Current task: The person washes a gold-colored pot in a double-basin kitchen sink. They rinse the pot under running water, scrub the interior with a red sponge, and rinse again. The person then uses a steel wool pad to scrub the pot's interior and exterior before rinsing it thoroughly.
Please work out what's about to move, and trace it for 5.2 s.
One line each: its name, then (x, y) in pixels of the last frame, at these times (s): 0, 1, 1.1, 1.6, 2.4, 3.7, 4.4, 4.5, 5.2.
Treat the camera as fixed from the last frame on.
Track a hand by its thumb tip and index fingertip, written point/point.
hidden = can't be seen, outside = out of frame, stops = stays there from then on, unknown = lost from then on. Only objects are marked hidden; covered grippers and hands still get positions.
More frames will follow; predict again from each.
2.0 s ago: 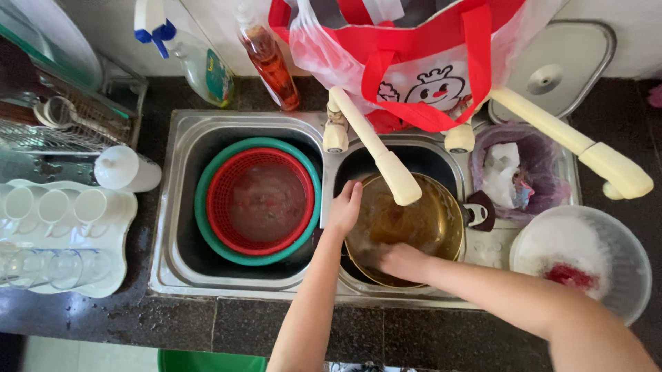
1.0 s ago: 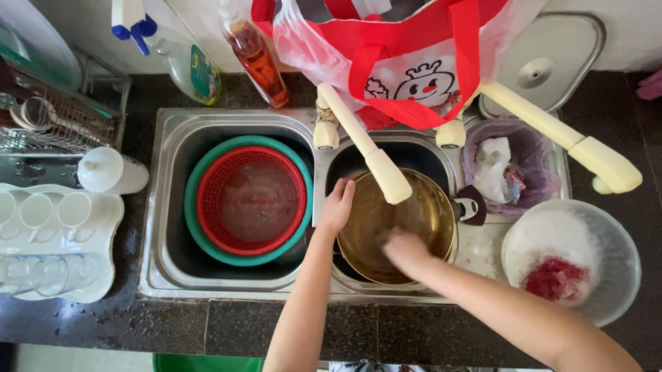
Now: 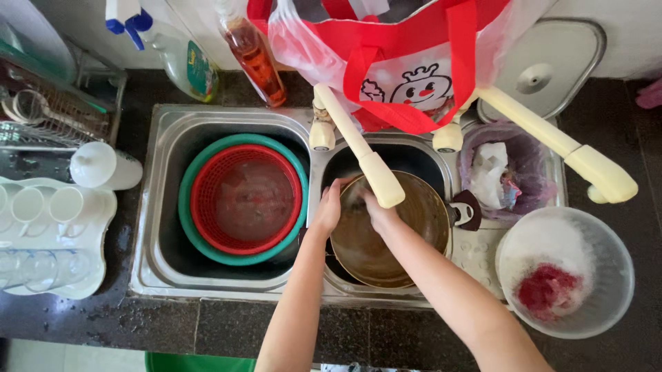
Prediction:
steel wool pad: (364, 192) hidden hidden (396, 185) (398, 186) hidden hidden hidden hidden
right hand: (344, 215)/(342, 213) (418, 249)/(417, 251) (417, 252)/(417, 250) (403, 182)/(403, 182) (395, 190)/(395, 186) (346, 232)/(344, 231) (395, 268)/(396, 273) (361, 261)/(362, 266) (384, 251)/(386, 255)

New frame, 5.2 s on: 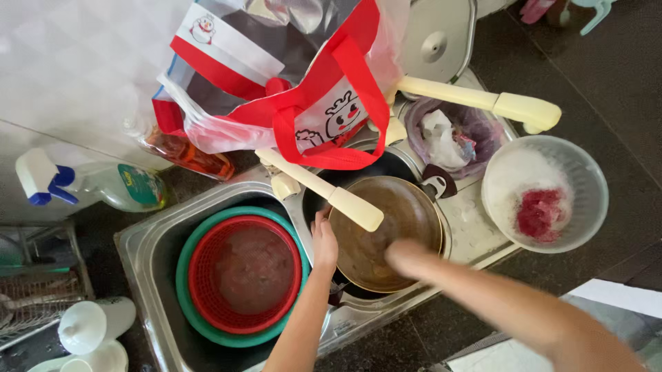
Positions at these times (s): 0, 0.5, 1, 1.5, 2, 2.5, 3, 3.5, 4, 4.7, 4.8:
steel wool pad: hidden (411, 203) (396, 199) (393, 208) (391, 218) (387, 230) (382, 215) (377, 202) (373, 191) hidden hidden
right hand: (392, 255)/(395, 258) (417, 193)/(413, 191) (407, 188)/(400, 187) (377, 237)/(376, 232) (381, 172)/(367, 179) (371, 258)/(364, 245) (340, 224)/(337, 214) (340, 219)/(340, 208) (378, 188)/(377, 185) (363, 210)/(363, 201) (354, 209)/(350, 206)

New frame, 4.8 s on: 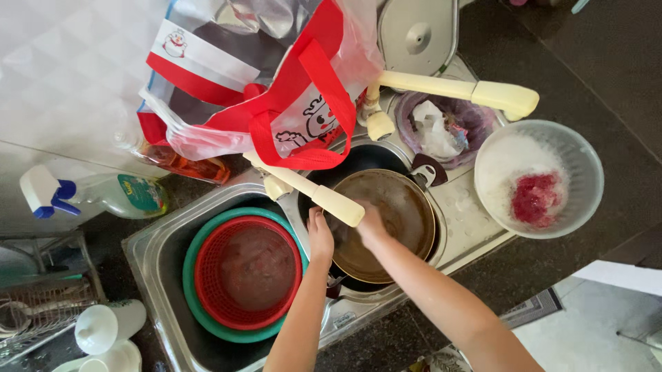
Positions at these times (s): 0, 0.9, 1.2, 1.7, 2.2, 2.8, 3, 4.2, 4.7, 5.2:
steel wool pad: hidden (376, 182) (373, 184) (369, 188) (365, 191) hidden hidden (367, 186) (382, 190) (394, 194)
right hand: (345, 206)/(342, 203) (381, 182)/(380, 180) (340, 220)/(339, 219) (342, 227)/(340, 223) (364, 183)/(360, 179) (344, 240)/(341, 235) (372, 204)/(370, 202) (346, 176)/(340, 175) (374, 218)/(378, 220) (365, 261)/(364, 262)

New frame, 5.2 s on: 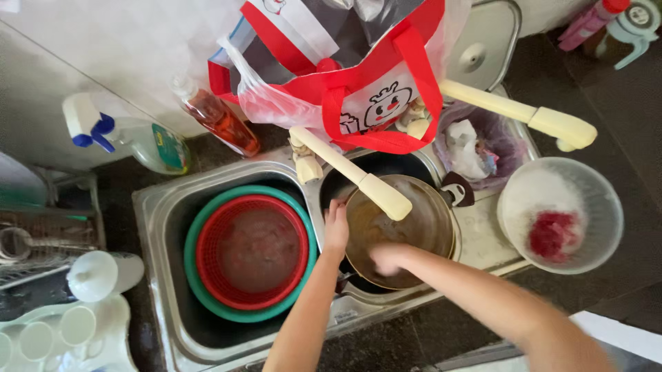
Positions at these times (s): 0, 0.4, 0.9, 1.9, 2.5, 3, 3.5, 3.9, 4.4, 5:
steel wool pad: (418, 205) (424, 209) (412, 195) hidden hidden hidden hidden (400, 196) (423, 213) (406, 196)
right hand: (376, 264)/(374, 265) (430, 210)/(428, 208) (415, 192)/(411, 189) (376, 266)/(379, 270) (358, 238)/(354, 235) (367, 250)/(364, 251) (360, 249)/(349, 238) (398, 197)/(398, 196) (435, 210)/(438, 211) (406, 193)/(410, 189)

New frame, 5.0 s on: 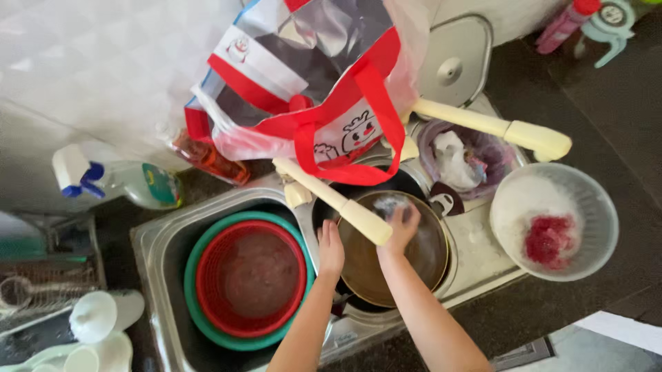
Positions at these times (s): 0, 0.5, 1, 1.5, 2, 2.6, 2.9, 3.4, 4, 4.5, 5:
steel wool pad: (392, 207) hidden hidden hidden (374, 281) (364, 253) (359, 239) (351, 217) (357, 225) (372, 220) (387, 215)
left hand: (331, 221)/(331, 217) (322, 224)/(338, 223) (323, 224)/(336, 222) (322, 227)/(335, 225) (320, 226)/(331, 223) (322, 223)/(320, 218) (321, 225)/(319, 219) (311, 225)/(333, 222) stops
right hand: (392, 203)/(396, 200) (359, 220)/(355, 221) (353, 260)/(356, 266) (424, 265)/(426, 262) (384, 286)/(369, 286) (373, 279)/(370, 279) (367, 214)/(366, 209) (345, 212)/(342, 214) (348, 211)/(345, 214) (407, 276)/(408, 273) (406, 282)/(407, 282)

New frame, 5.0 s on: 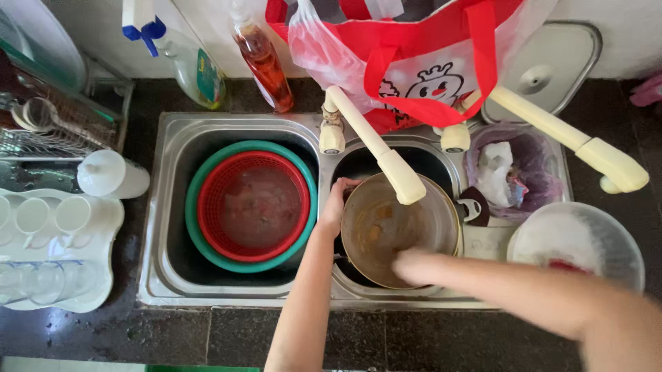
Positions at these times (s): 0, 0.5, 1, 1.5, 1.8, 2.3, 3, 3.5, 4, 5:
gold-colored pot: (400, 230) (405, 235) (407, 237) (409, 237) (408, 235) (407, 237) (407, 239) (409, 240) (411, 239) (406, 237)
steel wool pad: (414, 203) (429, 205) (430, 203) (430, 200) (430, 198) (402, 179) hidden hidden hidden hidden
left hand: (341, 180)/(361, 184) (349, 183)/(367, 188) (353, 187)/(368, 191) (352, 185)/(369, 190) (351, 183)/(367, 190) stops
right hand: (407, 273)/(407, 274) (410, 211)/(410, 207) (366, 209)/(369, 202) (368, 220)/(367, 216) (430, 193)/(437, 192) (396, 180)/(388, 189) (428, 230)/(421, 224) (392, 286)/(405, 284) (418, 191)/(416, 190) (407, 242)/(406, 238)

